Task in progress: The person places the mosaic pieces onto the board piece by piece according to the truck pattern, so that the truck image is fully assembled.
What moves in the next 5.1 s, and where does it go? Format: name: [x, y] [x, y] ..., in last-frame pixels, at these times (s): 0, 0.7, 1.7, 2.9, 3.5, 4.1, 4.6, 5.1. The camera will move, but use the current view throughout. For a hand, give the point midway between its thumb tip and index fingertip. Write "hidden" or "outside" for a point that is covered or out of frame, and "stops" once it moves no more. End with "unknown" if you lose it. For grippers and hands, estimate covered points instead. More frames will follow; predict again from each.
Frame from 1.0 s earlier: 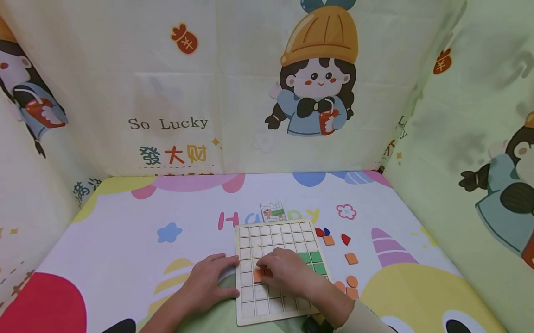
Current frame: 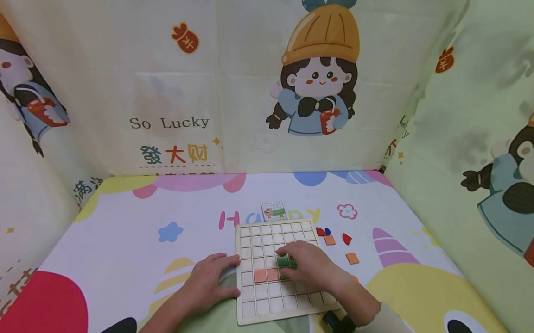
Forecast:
orange square tile: [352, 258] [352, 258] [352, 258] [351, 259] [351, 259] [350, 257] [344, 255] [330, 257]
right hand: [279, 266] [314, 258] [349, 258] [352, 262] [354, 262] [352, 262] [347, 259] [331, 261]

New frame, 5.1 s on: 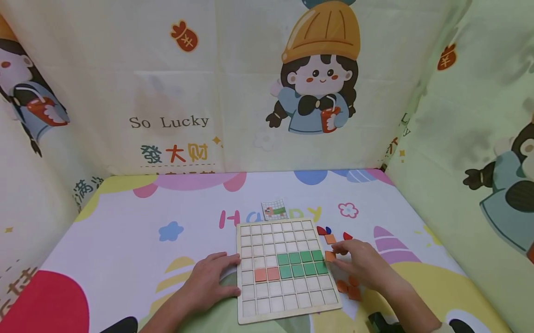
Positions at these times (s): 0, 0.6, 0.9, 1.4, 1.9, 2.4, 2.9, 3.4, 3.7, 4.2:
orange square tile: [330, 256] [308, 256] [300, 257] [285, 261] [271, 265] [259, 269] [252, 274] [249, 276] stops
right hand: [332, 260] [310, 258] [301, 259] [287, 264] [272, 268] [258, 271] [250, 276] [246, 278] stops

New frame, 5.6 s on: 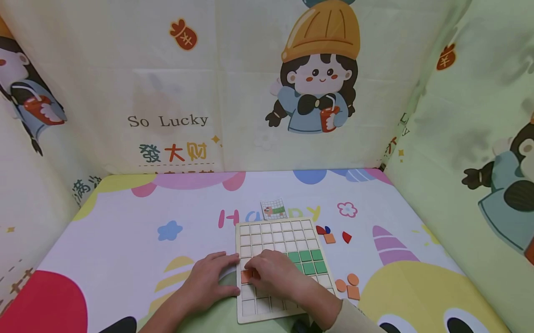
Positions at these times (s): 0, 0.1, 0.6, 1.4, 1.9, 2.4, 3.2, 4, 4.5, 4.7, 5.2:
right hand: [244, 279] [244, 280] [251, 276] [298, 253] [322, 242] [329, 243] [330, 247] stops

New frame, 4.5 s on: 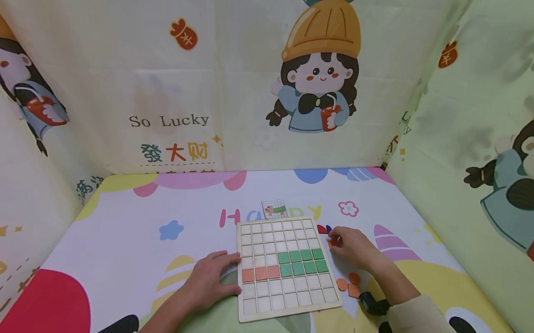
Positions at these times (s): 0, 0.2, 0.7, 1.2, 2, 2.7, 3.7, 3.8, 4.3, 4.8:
orange square tile: [333, 241] [333, 241] [331, 241] [330, 242] [312, 243] [289, 250] [274, 258] stops
right hand: [330, 248] [330, 247] [332, 246] [331, 246] [314, 245] [290, 251] [275, 260] stops

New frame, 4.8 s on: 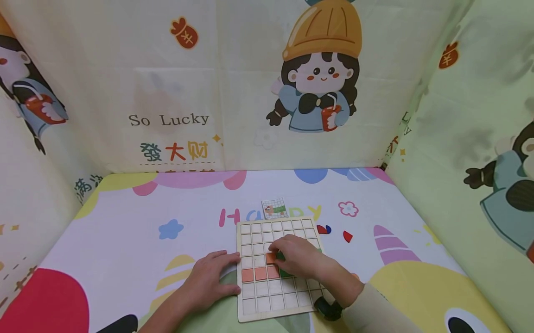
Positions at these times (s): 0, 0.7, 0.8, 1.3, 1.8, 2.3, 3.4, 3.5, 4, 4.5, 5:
orange square tile: [354, 290] [354, 290] [354, 290] [354, 290] [354, 290] [354, 290] [354, 288] [354, 286] [348, 277] [344, 271] [343, 270]
orange round piece: [355, 277] [355, 277] [355, 277] hidden hidden hidden [354, 277] [354, 275] [349, 266] [344, 262] [342, 260]
orange round piece: [342, 284] [342, 284] [342, 284] [342, 284] [342, 284] [342, 284] [342, 284] [341, 284] [337, 272] [333, 262] [333, 261]
right hand: [272, 261] [270, 262] [270, 262] [277, 256] [306, 255] [330, 268] [352, 284] [352, 283] [348, 276] [344, 271] [344, 271]

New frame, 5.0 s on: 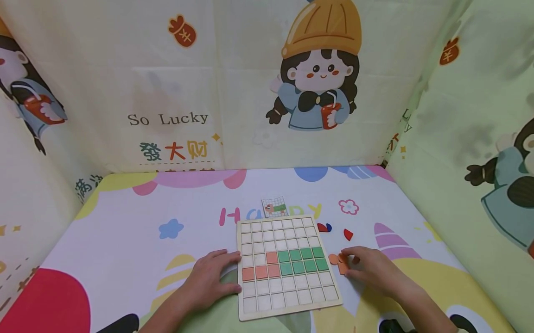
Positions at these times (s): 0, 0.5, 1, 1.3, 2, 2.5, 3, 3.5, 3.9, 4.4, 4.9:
orange square tile: [344, 268] [344, 266] [343, 268] [343, 270] [340, 272] [340, 270] [334, 263] [316, 248] [302, 242] [286, 241] [276, 244]
right hand: [344, 269] [345, 270] [345, 272] [343, 274] [342, 276] [340, 274] [334, 266] [317, 251] [304, 243] [288, 243] [275, 246]

